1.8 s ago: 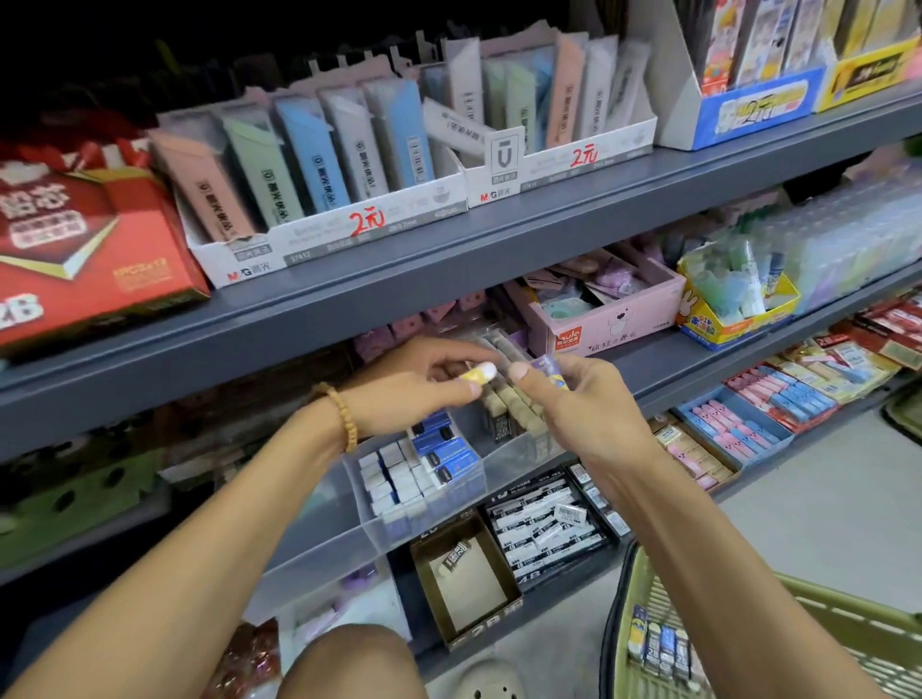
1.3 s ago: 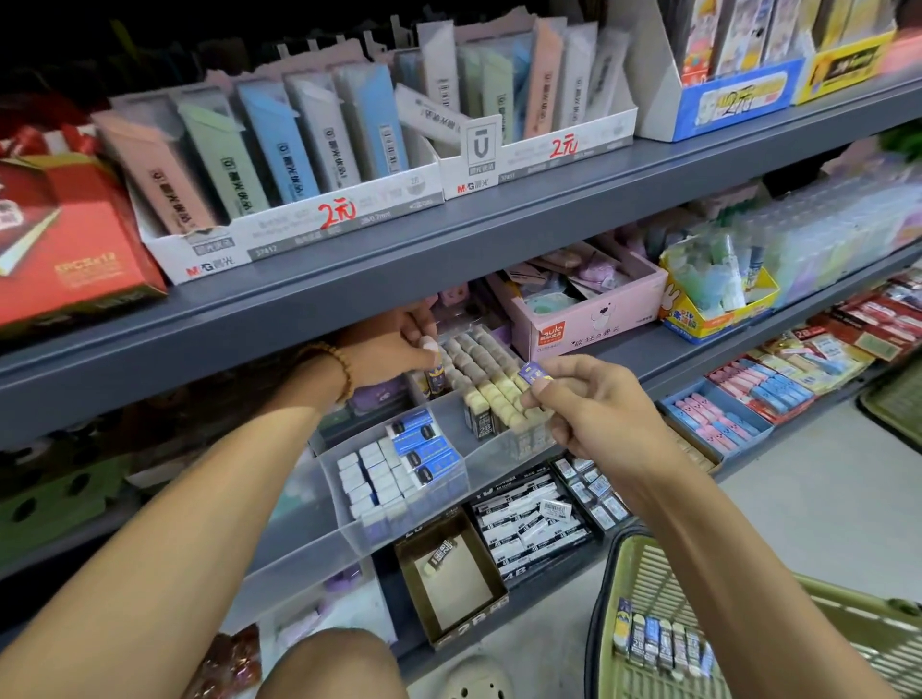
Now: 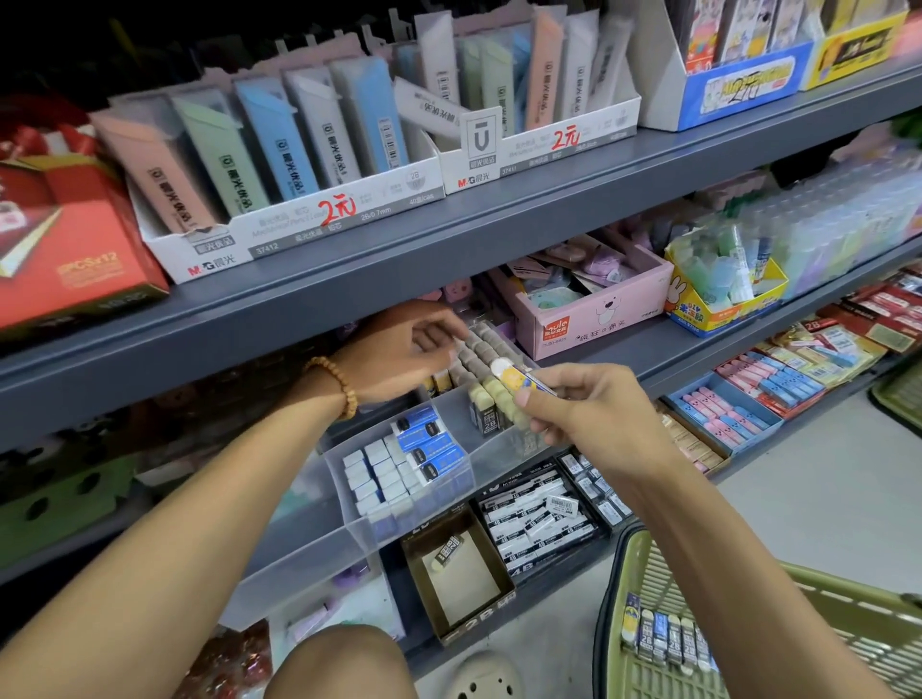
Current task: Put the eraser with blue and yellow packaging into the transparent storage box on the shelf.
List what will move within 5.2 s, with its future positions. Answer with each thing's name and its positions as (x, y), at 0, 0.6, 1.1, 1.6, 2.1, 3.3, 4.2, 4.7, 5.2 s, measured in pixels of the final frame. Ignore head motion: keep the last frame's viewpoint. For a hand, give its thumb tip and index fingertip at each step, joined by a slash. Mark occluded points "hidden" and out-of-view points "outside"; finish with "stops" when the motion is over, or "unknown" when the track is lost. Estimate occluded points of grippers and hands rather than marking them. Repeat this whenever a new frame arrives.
eraser in blue and yellow sleeve: (519, 380) (421, 372) (438, 371) (437, 373) (438, 379) hidden hidden hidden hidden
left hand: (454, 357)/(469, 345) (415, 358)/(411, 338) (435, 351)/(437, 340) (429, 379)/(430, 367) (438, 367)/(427, 367) (608, 592)/(615, 611) (613, 593)/(619, 617) stops
right hand: (514, 395)/(511, 390) (582, 384)/(570, 379) (643, 498)/(631, 482) (647, 516)/(634, 508) (675, 527)/(661, 520) (733, 657)/(719, 653) (654, 629)/(693, 663) (643, 628)/(679, 646) (646, 627)/(688, 640)

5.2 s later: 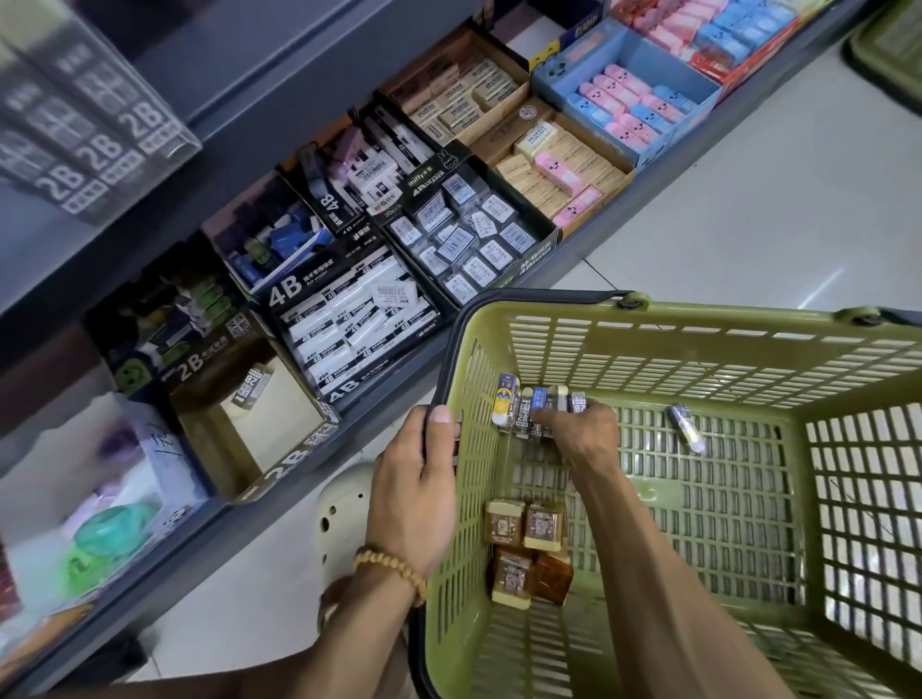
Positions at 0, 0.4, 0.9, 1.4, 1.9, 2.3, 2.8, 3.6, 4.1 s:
bunch of blue and brown sleeved erasers: (558, 405) (582, 420) (518, 491) hidden hidden hidden hidden hidden hidden
white eraser in blue sleeve: hidden hidden (467, 458) outside hidden hidden outside outside hidden
left hand: (437, 406)/(463, 427) (437, 404)/(463, 427) (272, 455)/(308, 436) unknown
right hand: (529, 405)/(580, 403) (549, 428)/(570, 430) (443, 513)/(485, 485) outside/(62, 624) unknown

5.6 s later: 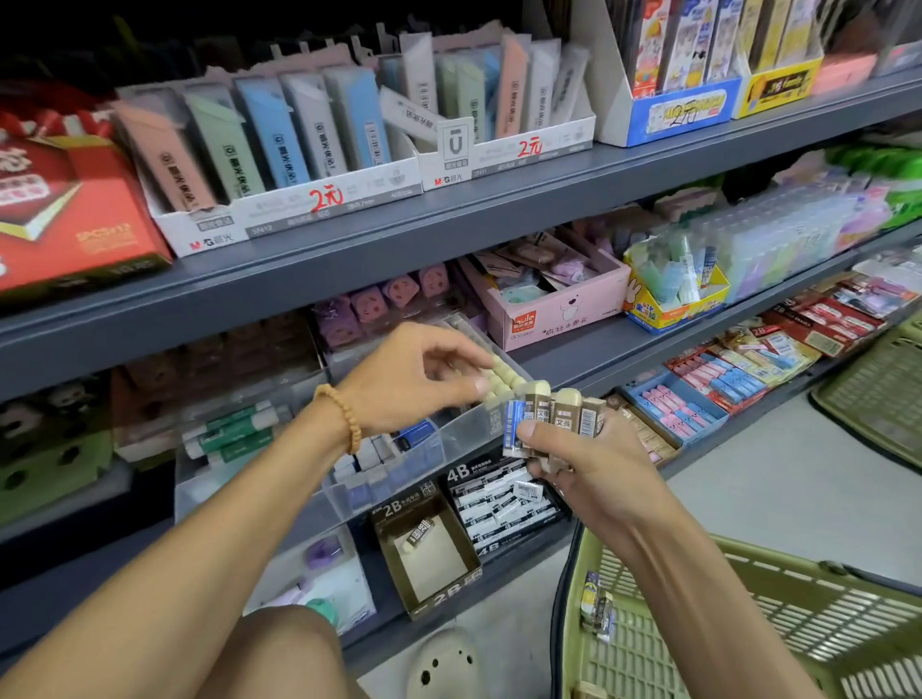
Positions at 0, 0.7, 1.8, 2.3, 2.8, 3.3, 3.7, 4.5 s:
bunch of blue and brown sleeved erasers: (555, 418) (504, 418) (523, 426) (559, 453) (559, 460) (558, 458) (551, 439) (581, 454)
white eraser in blue sleeve: (514, 425) (342, 422) hidden hidden hidden hidden hidden hidden
cream 2B eraser in brown sleeve: hidden hidden (457, 427) (451, 380) (461, 391) (467, 399) hidden hidden
cream 2B eraser in brown sleeve: hidden hidden hidden (542, 448) (540, 448) (536, 445) (511, 435) (454, 394)
left hand: (487, 386)/(495, 371) (352, 438)/(351, 412) (446, 405)/(452, 388) (453, 361)/(452, 356) (471, 390)/(470, 384) (469, 408)/(472, 391) (511, 405)/(519, 393) (469, 386)/(468, 375)
right hand: (513, 432)/(524, 423) (454, 423)/(459, 417) (467, 426)/(480, 407) (520, 459)/(535, 442) (525, 448)/(524, 446) (524, 448)/(518, 430) (505, 440)/(514, 419) (542, 442)/(541, 443)

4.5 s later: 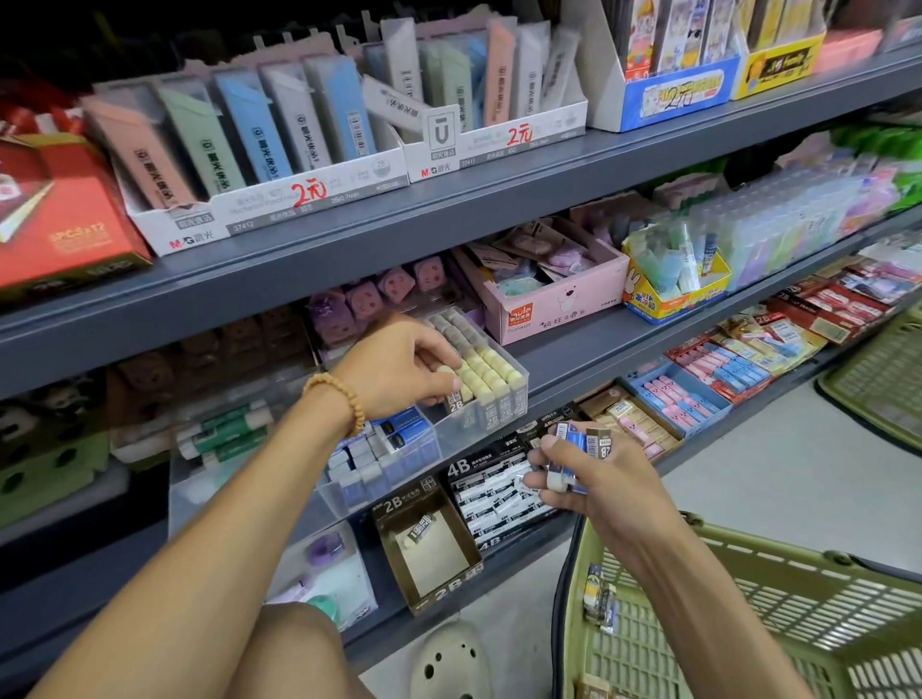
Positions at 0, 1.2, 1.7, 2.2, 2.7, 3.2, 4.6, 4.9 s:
bunch of blue and brown sleeved erasers: (579, 448) (530, 420) (516, 420) (530, 402) (524, 409) (522, 412) (501, 474) (493, 472)
eraser in blue and yellow sleeve: hidden (477, 418) (381, 382) (399, 348) (412, 350) (414, 353) hidden hidden
white eraser in blue sleeve: hidden hidden hidden (511, 393) (495, 399) (493, 403) (344, 439) (348, 446)
left hand: (465, 382)/(464, 370) (470, 424)/(481, 392) (382, 369)/(388, 344) (403, 350)/(403, 334) (414, 363)/(423, 351) (418, 367)/(421, 352) (346, 452)/(343, 436) (355, 455)/(346, 439)
right hand: (539, 436)/(539, 438) (480, 417)/(484, 420) (473, 409)/(473, 409) (493, 416)/(499, 391) (487, 417)/(488, 397) (485, 424)/(488, 401) (476, 442)/(464, 450) (471, 449)/(458, 453)

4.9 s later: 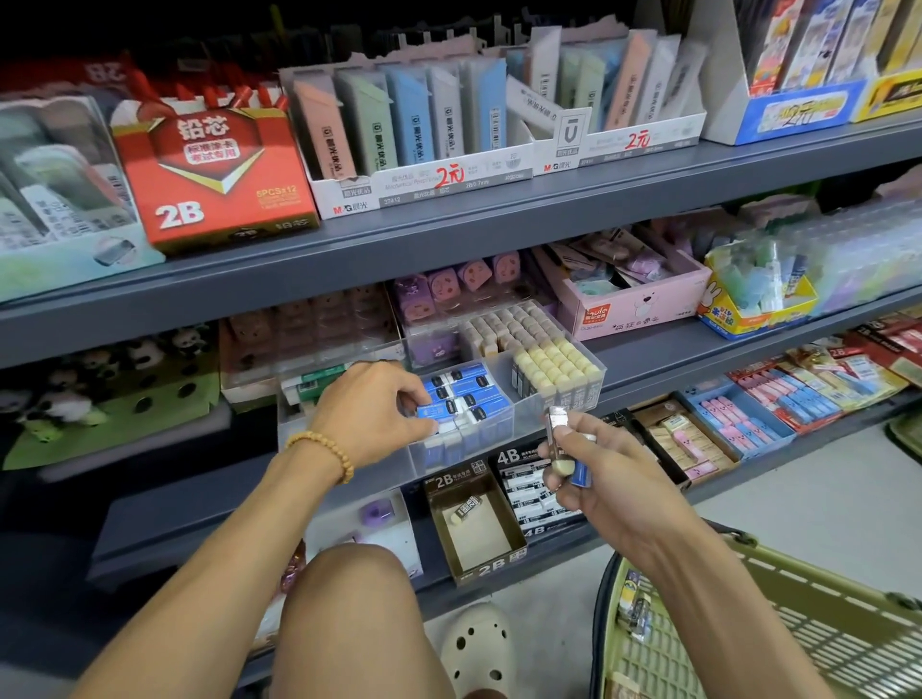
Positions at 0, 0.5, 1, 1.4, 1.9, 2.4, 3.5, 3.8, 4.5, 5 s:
cream 2B eraser in brown sleeve: (559, 441) (539, 412) (549, 399) (516, 341) (499, 342) (502, 347) (511, 371) stops
white eraser in blue sleeve: (581, 473) (602, 433) (594, 419) (630, 446) (619, 421) (610, 425) (586, 408) (547, 409) (431, 410) (437, 415)
left hand: (438, 421)/(431, 405) (454, 398)/(447, 390) (536, 417)/(557, 377) (519, 357)/(516, 344) (504, 360)/(507, 351) (501, 362)/(512, 350) (517, 374)/(511, 355) (549, 430)/(553, 394) (447, 420)/(438, 395) (442, 407)/(449, 408)
right hand: (549, 429)/(537, 431) (548, 422)/(553, 417) (575, 369)/(547, 379) (633, 386)/(611, 434) (619, 420)/(618, 424) (618, 429)/(619, 422) (599, 412)/(598, 409) (563, 410)/(561, 408) (625, 498)/(616, 495) (618, 498)/(611, 493)

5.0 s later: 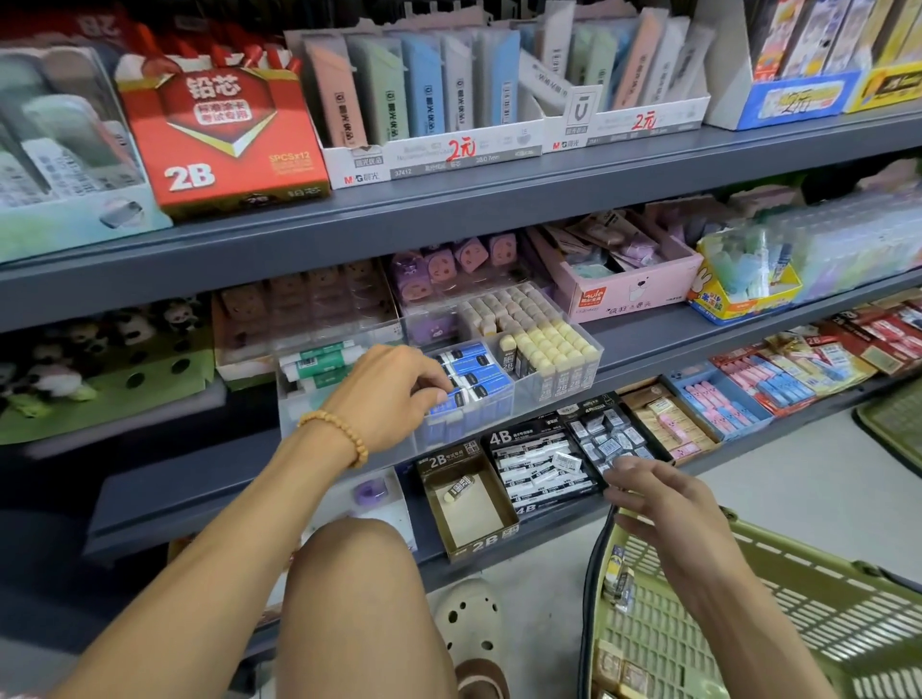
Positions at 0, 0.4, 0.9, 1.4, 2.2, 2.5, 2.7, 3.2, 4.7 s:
white eraser in blue sleeve: (439, 392) (446, 395) (471, 381) hidden hidden hidden hidden hidden hidden
small bunch of yellow, blue and dark sleeved erasers: (618, 581) (618, 581) (618, 581) (618, 581) (618, 581) (618, 581) (618, 568) (616, 570) (684, 576)
left hand: (445, 383)/(451, 385) (450, 383)/(458, 388) (471, 380)/(473, 388) (623, 505)/(639, 511) (612, 535)/(605, 559) (617, 534)/(618, 558) (614, 533)/(611, 553) (616, 529)/(618, 554) (605, 532)/(603, 538)
right hand: (614, 473)/(607, 468) (603, 471)/(596, 466) (628, 474)/(619, 470) (751, 522)/(735, 513) (698, 613)/(691, 611) (620, 557)/(629, 579) (611, 547)/(625, 583) (618, 548)/(615, 561) (669, 560)/(662, 549)

